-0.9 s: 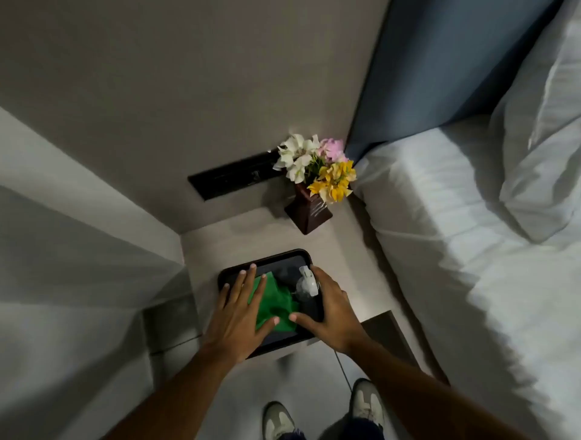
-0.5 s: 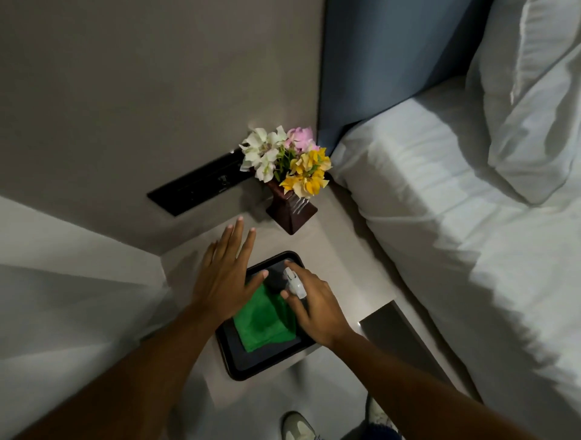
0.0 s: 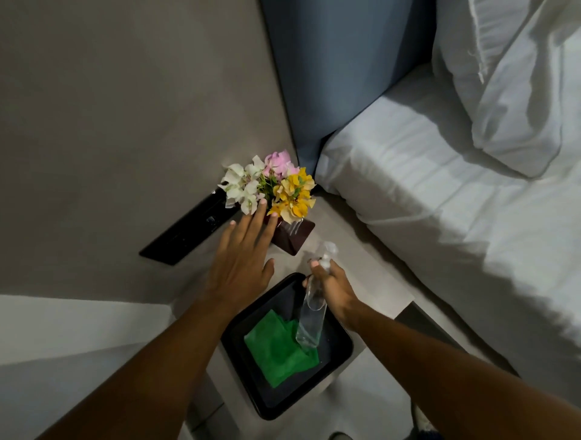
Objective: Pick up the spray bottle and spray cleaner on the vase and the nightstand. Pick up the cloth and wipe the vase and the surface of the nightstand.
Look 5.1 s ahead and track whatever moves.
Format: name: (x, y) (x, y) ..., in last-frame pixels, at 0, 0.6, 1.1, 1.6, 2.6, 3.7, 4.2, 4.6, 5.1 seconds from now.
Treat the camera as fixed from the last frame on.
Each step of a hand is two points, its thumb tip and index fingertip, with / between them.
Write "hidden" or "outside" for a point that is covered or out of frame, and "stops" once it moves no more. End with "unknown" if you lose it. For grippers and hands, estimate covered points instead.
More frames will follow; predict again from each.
clear spray bottle: (314, 304) (309, 278) (302, 281) (270, 267) (258, 261) (259, 266) stops
green cloth: (280, 348) (280, 348) (280, 348) (280, 348) (280, 348) (267, 334) (334, 277) (323, 229) (293, 235)
left hand: (272, 261)/(269, 213) (266, 265)/(270, 213) (266, 265)/(270, 212) (245, 265)/(246, 220) (255, 340)/(219, 302) (276, 363)/(260, 329) (287, 250)/(286, 211) (281, 224)/(285, 195) (270, 232)/(284, 202)
right hand: (313, 261)/(306, 265) (306, 240)/(298, 247) (301, 245)/(293, 249) (255, 258)/(254, 244) (238, 278)/(243, 247) (278, 350)/(262, 327) (335, 288)/(338, 260) (321, 234)/(328, 216) (285, 252)/(295, 226)

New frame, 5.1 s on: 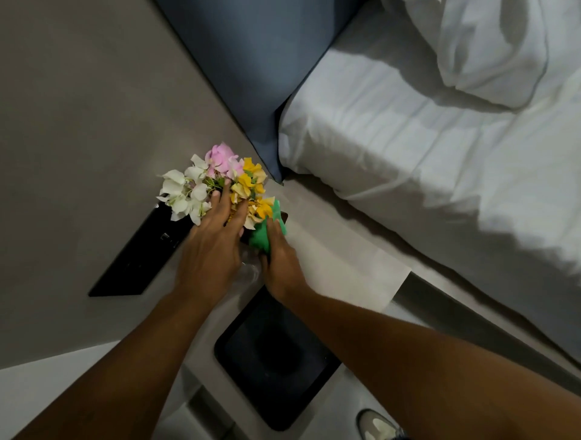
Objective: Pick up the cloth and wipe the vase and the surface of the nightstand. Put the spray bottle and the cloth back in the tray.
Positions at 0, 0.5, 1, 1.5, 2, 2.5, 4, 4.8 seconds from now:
clear spray bottle: (246, 269) (246, 269) (246, 269) (246, 269) (246, 269) (246, 269) (235, 268) (311, 294)
green cloth: (266, 231) (276, 204) (262, 235) (262, 228) (268, 217) (277, 266) (286, 359) (286, 359)
left hand: (233, 236)/(242, 199) (233, 230)/(238, 195) (232, 232)/(234, 199) (231, 232)/(235, 196) (232, 234)/(235, 196) (233, 233)/(236, 198) (315, 396)/(281, 364) (319, 393)/(282, 364)
right hand: (261, 252)/(266, 220) (272, 218)/(281, 191) (266, 265)/(271, 228) (260, 260)/(264, 222) (272, 227)/(273, 196) (291, 288)/(281, 253) (211, 306)/(225, 258) (302, 332)/(292, 302)

